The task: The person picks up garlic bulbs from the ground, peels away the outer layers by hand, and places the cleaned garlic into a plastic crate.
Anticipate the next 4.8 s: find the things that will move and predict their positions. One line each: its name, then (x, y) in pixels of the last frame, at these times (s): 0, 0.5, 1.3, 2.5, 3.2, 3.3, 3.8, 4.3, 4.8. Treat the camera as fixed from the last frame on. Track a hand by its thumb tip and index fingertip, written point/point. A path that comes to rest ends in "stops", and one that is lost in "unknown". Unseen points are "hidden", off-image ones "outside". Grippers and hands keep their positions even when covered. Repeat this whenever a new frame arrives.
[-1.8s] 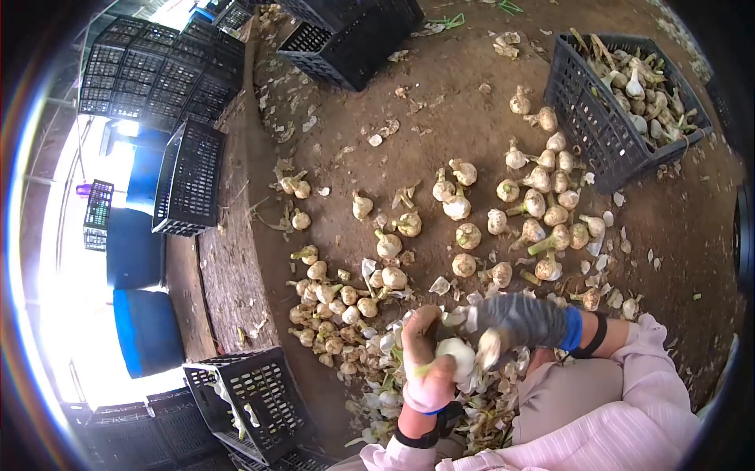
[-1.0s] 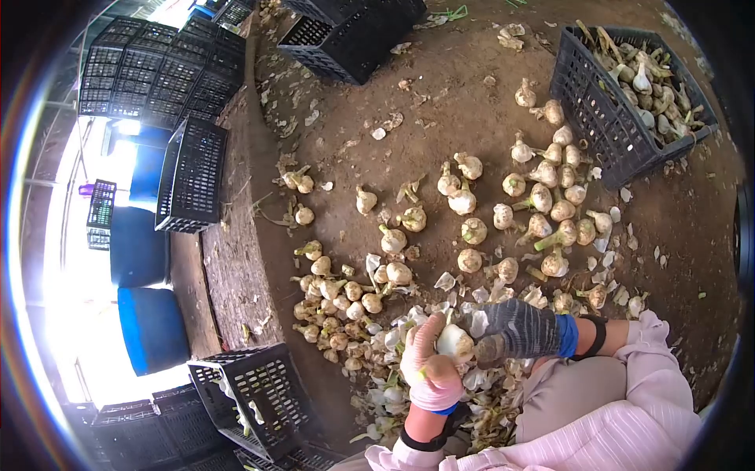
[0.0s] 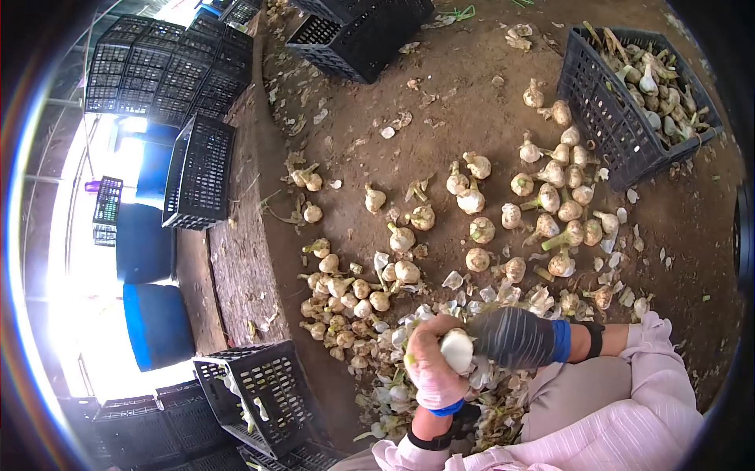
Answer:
garlic bulb: (455, 350) (463, 356) (288, 364) hidden hidden hidden hidden hidden hidden
garlic bulb: (481, 231) (481, 231) (481, 231) (473, 318) (476, 341) (461, 348) (468, 335) (474, 342) (466, 335)
left hand: (427, 336)/(449, 322) (454, 358)/(460, 330) (261, 366)/(276, 347) (451, 327)/(478, 298) (429, 341)/(478, 307) (400, 349)/(477, 308) (457, 339)/(458, 306) (475, 345)/(463, 311) (454, 324)/(459, 296)
right hand: (481, 359)/(466, 346) (484, 366)/(463, 343) (498, 267)/(502, 250) (505, 322)/(493, 299) (523, 319)/(509, 305) (532, 326)/(519, 307) (495, 350)/(482, 325) (503, 339)/(495, 323) (489, 350)/(476, 313)

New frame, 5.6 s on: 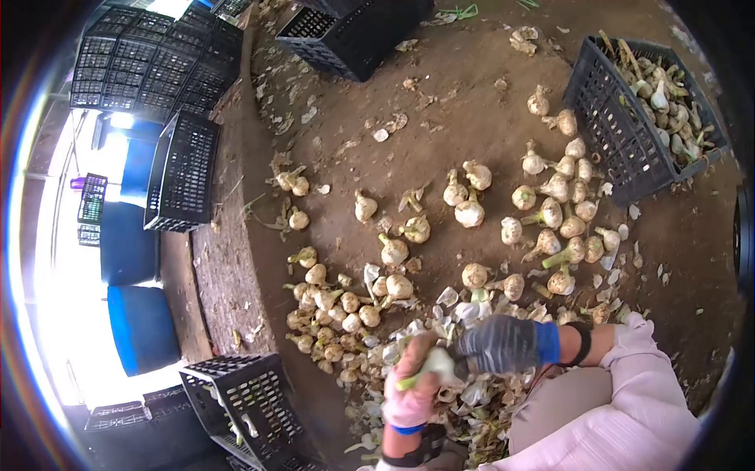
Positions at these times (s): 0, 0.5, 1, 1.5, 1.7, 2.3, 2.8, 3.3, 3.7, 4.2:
garlic bulb: (439, 366) (213, 405) hidden hidden hidden hidden hidden hidden hidden hidden
garlic bulb: (470, 213) (457, 225) (466, 360) (475, 368) (487, 367) (487, 361) (465, 379) (471, 372) (476, 366) (452, 380)
left hand: (432, 380)/(425, 337) (208, 403)/(205, 396) (503, 373)/(443, 336) (451, 352)/(487, 346) (508, 388)/(481, 337) (500, 384)/(478, 327) (428, 388)/(467, 346) (472, 394)/(453, 342) (446, 360)/(454, 328) (423, 384)/(439, 350)
right hand: (463, 356)/(457, 341) (456, 237)/(461, 204) (491, 364)/(473, 332) (503, 358)/(495, 339) (517, 369)/(501, 343) (521, 358)/(505, 337) (502, 377)/(492, 355) (497, 381)/(492, 363) (496, 389)/(485, 356) (471, 382)/(465, 362)

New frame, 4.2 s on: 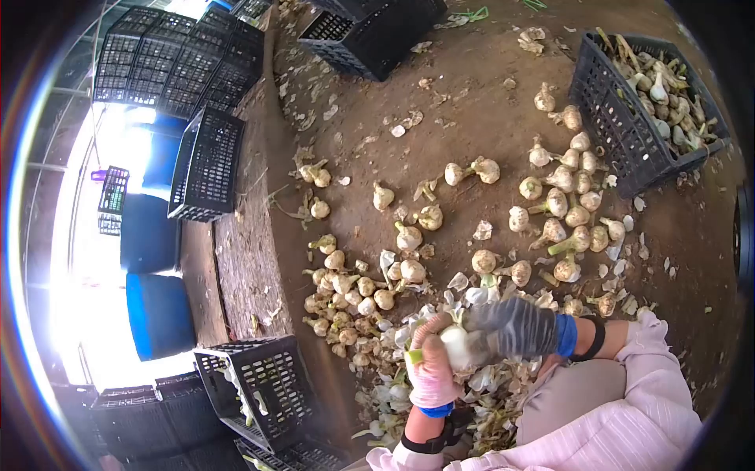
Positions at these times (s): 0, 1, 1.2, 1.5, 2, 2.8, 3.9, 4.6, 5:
garlic bulb: (455, 347) (248, 437) hidden hidden hidden hidden hidden hidden hidden
garlic bulb: (413, 271) (413, 271) (394, 272) (342, 341) (331, 379) (347, 369) (333, 375) (339, 387) (352, 392)
left hand: (426, 343)/(444, 319) (237, 436)/(230, 424) outside (255, 440)/(225, 432) (335, 397)/(315, 364) (322, 382)/(348, 355) (296, 373)/(332, 361) (301, 390)/(338, 368) (309, 398)/(344, 375)
right hand: (472, 349)/(468, 332) (414, 283)/(407, 271) (402, 275)/(402, 271) (332, 338)/(328, 332) (320, 385)/(331, 361) (344, 373)/(349, 355) (349, 395)/(349, 376) (335, 402)/(336, 383) (341, 395)/(348, 377)

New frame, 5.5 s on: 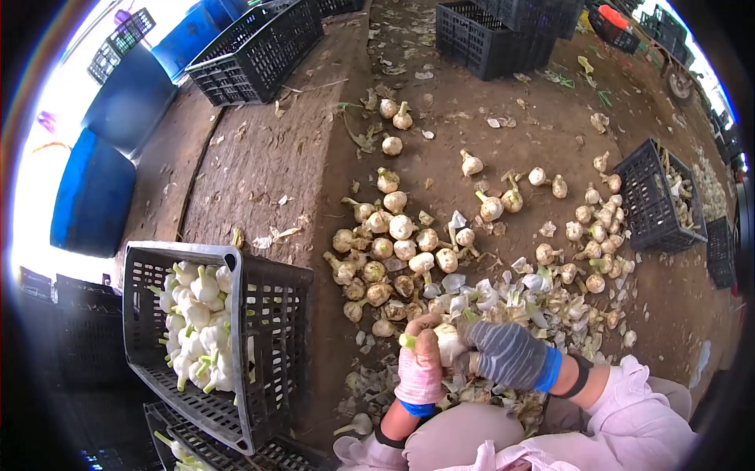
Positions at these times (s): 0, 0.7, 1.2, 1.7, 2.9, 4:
garlic bulb: (446, 344) (454, 356) (439, 343) (436, 355) hidden hidden
garlic bulb: (491, 208) (491, 208) (491, 208) (491, 208) (456, 280) (452, 330)
left hand: (427, 330)/(435, 316) (452, 362)/(437, 323) (427, 345)/(422, 312) (435, 382)/(423, 326) (455, 339)/(405, 289) (427, 297)/(454, 302)
right hand: (461, 364)/(459, 340) (465, 356)/(462, 343) (461, 348)/(448, 322) (452, 372)/(446, 354) (454, 299)/(457, 249) (470, 321)/(461, 304)

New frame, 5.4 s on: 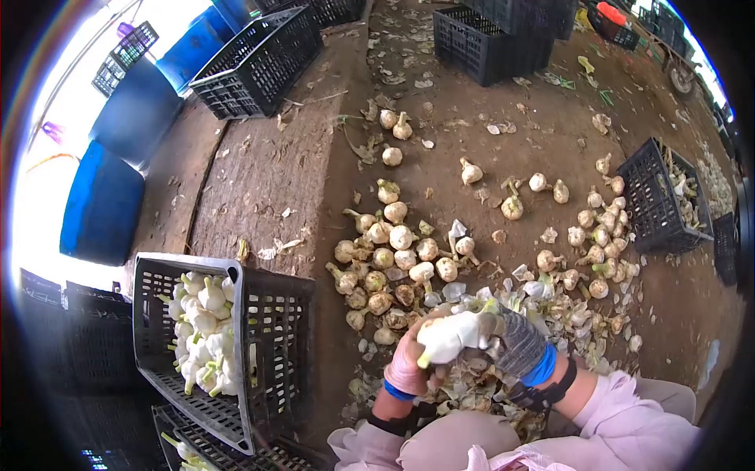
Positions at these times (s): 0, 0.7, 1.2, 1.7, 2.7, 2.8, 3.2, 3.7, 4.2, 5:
garlic bulb: (440, 339) (409, 335) (439, 357) (438, 366) (436, 361) (443, 359) (439, 361) (440, 361) (444, 372) (428, 360)
left hand: (431, 334)/(446, 315) (379, 311)/(414, 306) (433, 351)/(449, 331) (433, 351)/(444, 337) (426, 353)/(443, 334) (444, 358)/(445, 332) (449, 351)/(440, 335) (442, 356)/(440, 336) (443, 368)/(446, 342) (430, 367)/(430, 325)
right hand: (480, 326)/(469, 324) (481, 352)/(469, 347) (450, 366)/(439, 341) (475, 343)/(479, 331) (467, 361)/(460, 327) (455, 377)/(459, 344) (470, 371)/(466, 358) (477, 347)/(477, 335) (490, 339)/(477, 325) (469, 341)/(461, 319)

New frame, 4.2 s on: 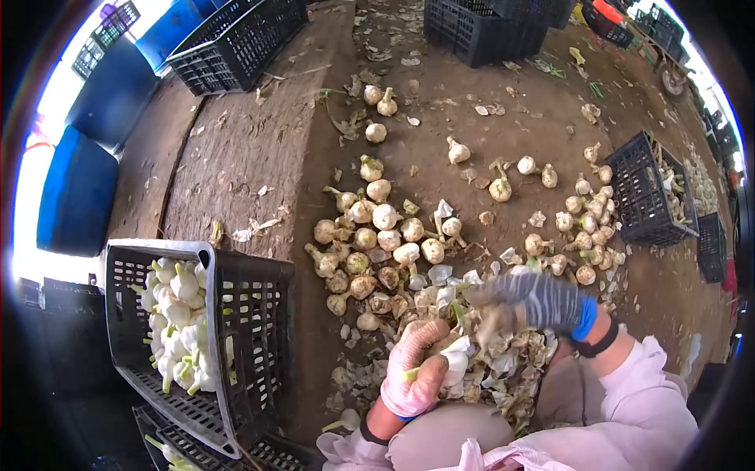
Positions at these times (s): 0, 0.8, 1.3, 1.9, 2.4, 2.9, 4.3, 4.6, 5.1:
garlic bulb: (451, 365) (435, 348) outside hidden hidden hidden hidden hidden hidden
garlic bulb: hidden hidden hidden (363, 274) (419, 331) (411, 340) (388, 350) (415, 360) (419, 354)
left hand: (440, 359)/(442, 330) (430, 359)/(425, 311) outside (377, 315)/(323, 280) (442, 343)/(414, 298) (432, 352)/(401, 310) (346, 341)/(398, 318) (395, 359)/(410, 322) (401, 348)/(415, 334)
right hand: (491, 326)/(475, 311) (470, 329)/(458, 304) (462, 285)/(464, 254) (384, 265)/(381, 258) (428, 331)/(423, 320) (435, 336)/(430, 317) (447, 334)/(444, 299) (427, 348)/(428, 352) (440, 328)/(428, 306)

